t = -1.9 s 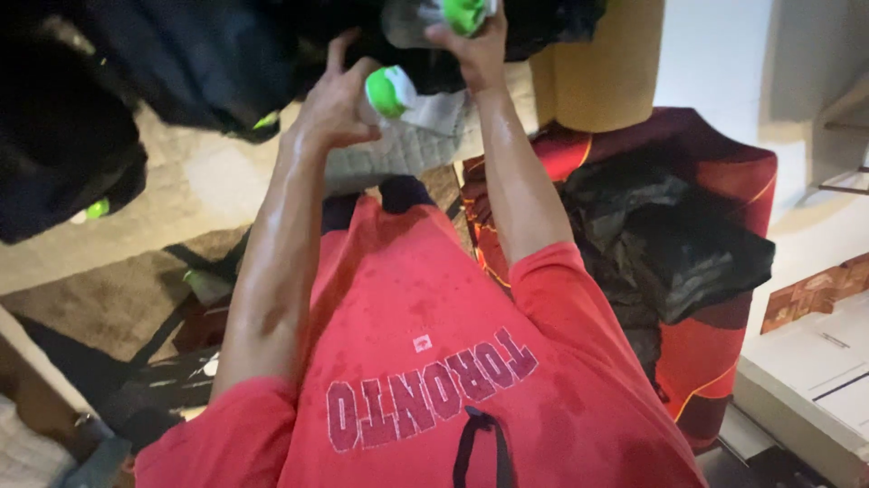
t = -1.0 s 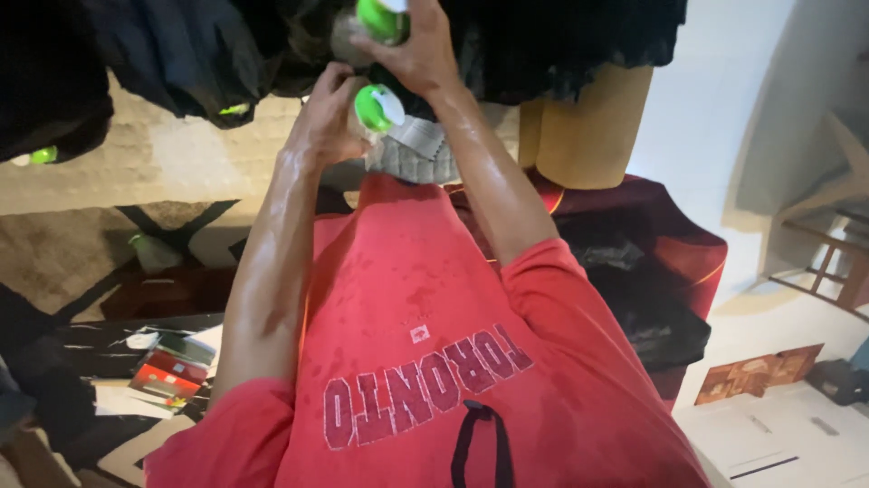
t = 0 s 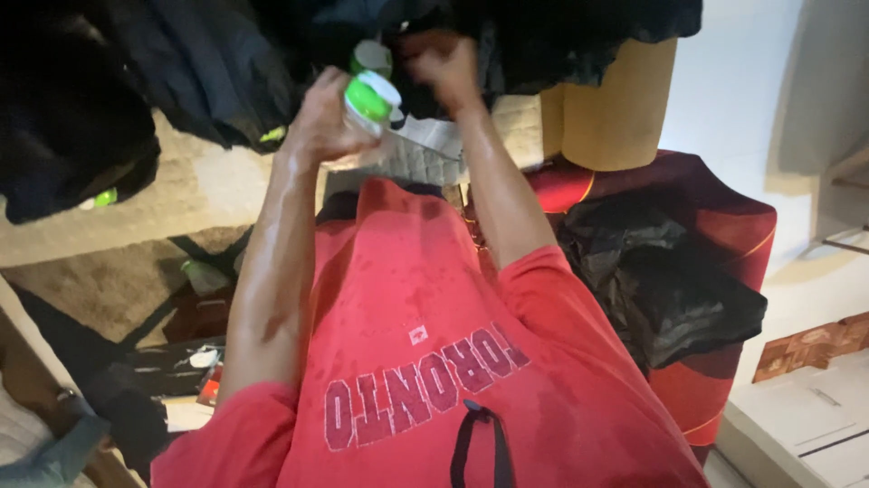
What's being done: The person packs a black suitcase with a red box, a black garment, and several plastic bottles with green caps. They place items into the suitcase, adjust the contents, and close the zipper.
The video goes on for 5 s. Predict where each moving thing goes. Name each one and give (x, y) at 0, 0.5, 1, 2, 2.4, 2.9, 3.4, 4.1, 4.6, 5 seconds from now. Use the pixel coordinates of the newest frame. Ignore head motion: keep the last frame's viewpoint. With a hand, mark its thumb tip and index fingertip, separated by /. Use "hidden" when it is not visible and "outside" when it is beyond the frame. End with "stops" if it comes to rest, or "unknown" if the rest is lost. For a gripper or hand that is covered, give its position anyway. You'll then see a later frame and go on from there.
clear bottle with green cap: (364, 111) (353, 105) (326, 100) (417, 70) (424, 92) (423, 98) (447, 71) (434, 161) (475, 92) (442, 109)
black backpack: (401, 81) (401, 81) (401, 81) (388, 114) (403, 114) (427, 132) (427, 137) (431, 136) (434, 155) (429, 154)
left hand: (376, 138)/(366, 88) (369, 129)/(353, 79) (357, 122)/(336, 80) (371, 71)/(337, 31) (372, 100)/(345, 70) (374, 119)/(368, 92) (375, 143)/(375, 134) (417, 92)/(410, 61) (396, 84)/(389, 59) (402, 78)/(399, 72)
right hand: (413, 54)/(411, 39) (367, 14)/outside (371, 20)/(385, 9) (407, 79)/(446, 47) (408, 97)/(442, 64) (414, 90)/(422, 78) (438, 85)/(443, 48) (428, 179)/(438, 129) (467, 102)/(489, 69) (428, 137)/(447, 96)

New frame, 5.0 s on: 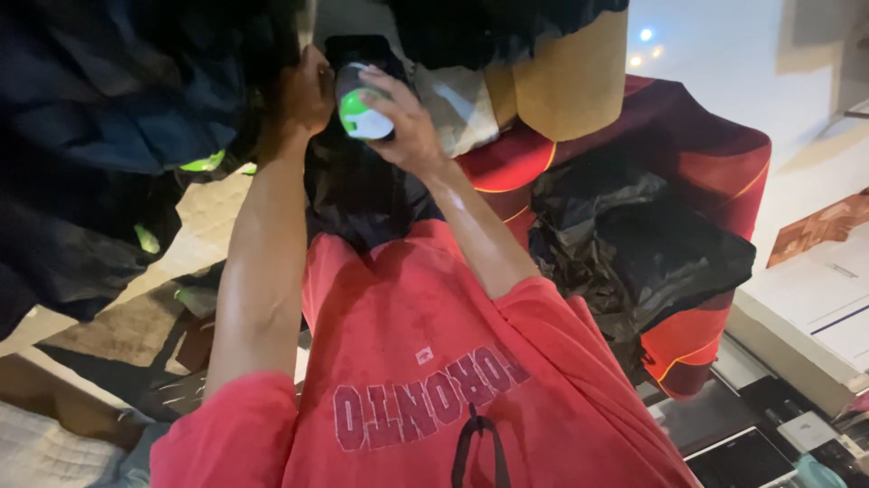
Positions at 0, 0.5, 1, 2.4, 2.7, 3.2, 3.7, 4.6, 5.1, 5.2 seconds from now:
clear bottle with green cap: (364, 104) (371, 85) (383, 38) (433, 193) (438, 178) hidden hidden (286, 166) stops
black backpack: (364, 156) (369, 147) (375, 134) (382, 155) (383, 165) (371, 144) (348, 112) (157, 84) (261, 163) (261, 163)
dark navy backpack: hidden hidden hidden hidden hidden (494, 60) (494, 60) (494, 60) (333, 40) (344, 38)
left hand: (327, 67)/(322, 61) (343, 67)/(339, 58) (357, 95)/(347, 73) (356, 113)/(362, 103) (376, 98)/(396, 84) (346, 137)/(314, 141) (328, 118)/(323, 126) (234, 60)/(207, 30) (300, 11)/outside (303, 4)/outside
right hand: (361, 136)/(362, 92) (371, 108)/(372, 78) (388, 103)/(418, 58) (388, 196)/(401, 189) (393, 176)/(389, 220) (373, 108)/(398, 69) (412, 86)/(399, 71) (399, 75)/(395, 74) (383, 14)/outside (397, 9)/outside

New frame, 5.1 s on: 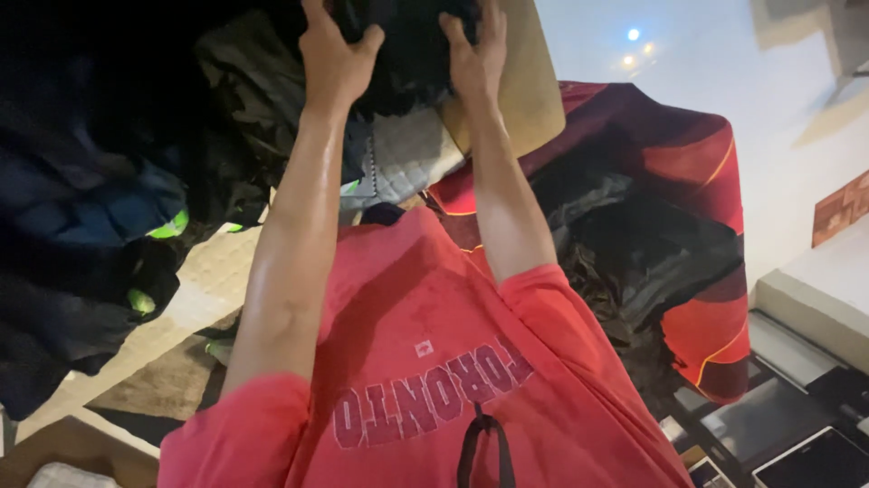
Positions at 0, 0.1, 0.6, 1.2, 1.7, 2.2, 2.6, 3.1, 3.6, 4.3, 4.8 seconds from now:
dark navy backpack: (405, 47) (412, 45) (432, 15) (360, 49) (353, 47) outside outside hidden hidden hidden hidden
black and gray backpack: hidden hidden hidden hidden hidden (102, 203) (102, 203) (102, 203) (102, 203) (93, 179) (173, 186)
plastic-wrapped bottle with green cap: hidden hidden hidden hidden hidden hidden hidden hidden (80, 71) (126, 132) (178, 154)
left hand: (372, 26)/outside (371, 20)/outside outside (334, 61)/(312, 51) (347, 46)/(318, 43) (213, 96)/(204, 90) (146, 141)/(142, 134) (102, 104)/(91, 88) (109, 113)/(110, 102) (75, 170)/outside (164, 203)/(159, 211)
right hand: (443, 18)/outside (458, 10)/outside outside (421, 21)/(432, 12) (414, 39)/(429, 14) (249, 132)/(246, 120) (165, 148)/(160, 130) (170, 101)/(162, 54) (190, 90)/(189, 58) (178, 172)/(178, 145) (213, 184)/(228, 146)

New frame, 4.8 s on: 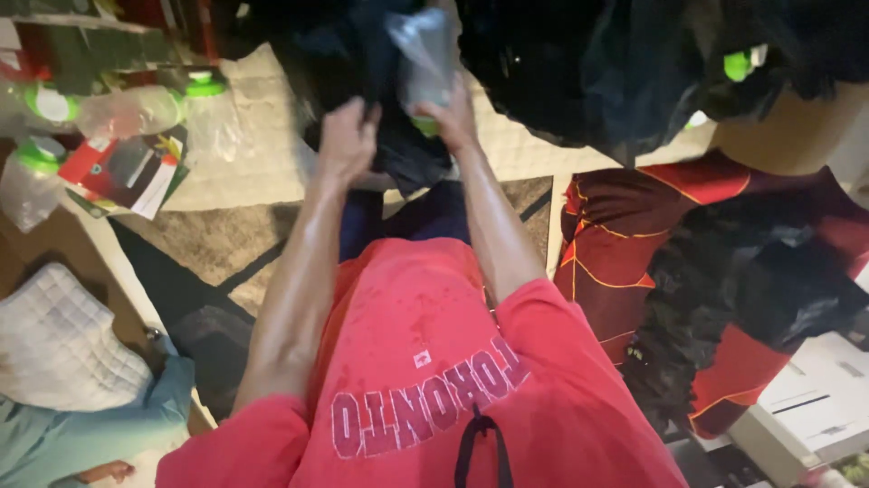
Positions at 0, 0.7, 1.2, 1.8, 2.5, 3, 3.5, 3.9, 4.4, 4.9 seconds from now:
black and gray backpack: (373, 95) (437, 103) (427, 41) (365, 73) (365, 73) (365, 73) hidden hidden hidden hidden
plastic-wrapped bottle with green cap: (426, 70) (512, 87) (443, 45) (224, 99) (131, 100) (163, 120) (214, 136) (272, 169) (366, 203) (405, 166)
plastic-wrapped bottle with green cap: (212, 117) (212, 117) (212, 117) (212, 117) (178, 117) (152, 118) (190, 131) (242, 155) (333, 176) (373, 132)
plastic-wrapped bottle with green cap: (132, 111) (132, 111) (132, 111) (132, 111) (132, 111) (106, 104) (118, 98) (207, 139) (293, 153) (339, 115)
left hand: (372, 112)/(361, 118) (422, 97)/(412, 108) (385, 59)/(376, 40) (209, 144)/(185, 123) (158, 150)/(168, 133) (109, 137)/(60, 80) (123, 127)/(71, 98) (208, 185)/(208, 154) (293, 191)/(301, 159) (344, 160)/(333, 116)
right hand: (413, 108)/(434, 71) (467, 116)/(504, 87) (412, 86)/(460, 37) (240, 136)/(267, 110) (164, 134)/(182, 121) (189, 141)/(206, 136) (229, 153)/(226, 145) (293, 186)/(273, 158) (363, 212)/(348, 184) (402, 173)/(381, 153)

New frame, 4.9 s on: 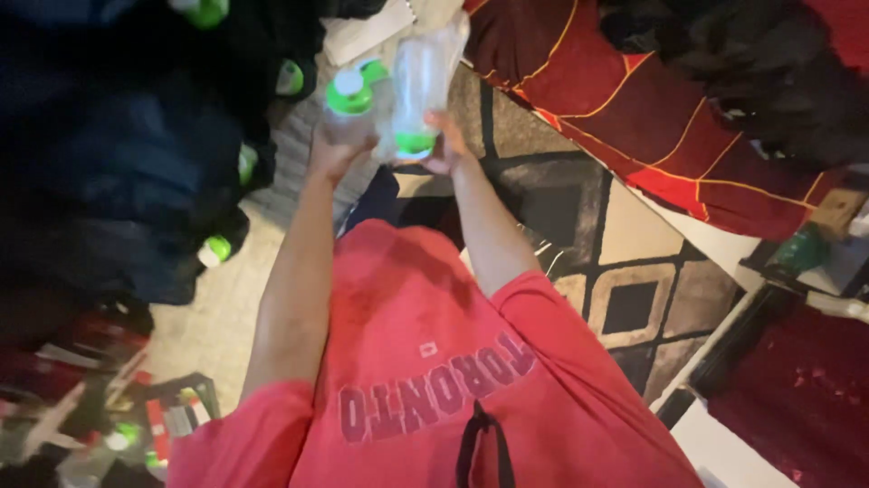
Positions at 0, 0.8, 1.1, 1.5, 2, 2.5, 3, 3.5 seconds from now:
plastic-wrapped bottle with green cap: (420, 98) outside outside outside outside outside outside outside
plastic-wrapped bottle with green cap: (379, 98) outside outside outside outside outside outside hidden
plastic-wrapped bottle with green cap: (348, 111) (478, 21) (521, 2) outside outside outside outside outside
left hand: (376, 146)/(342, 116) (518, 28)/outside (563, 12)/outside outside outside outside outside outside
right hand: (431, 115)/(403, 114) outside outside outside outside outside outside outside

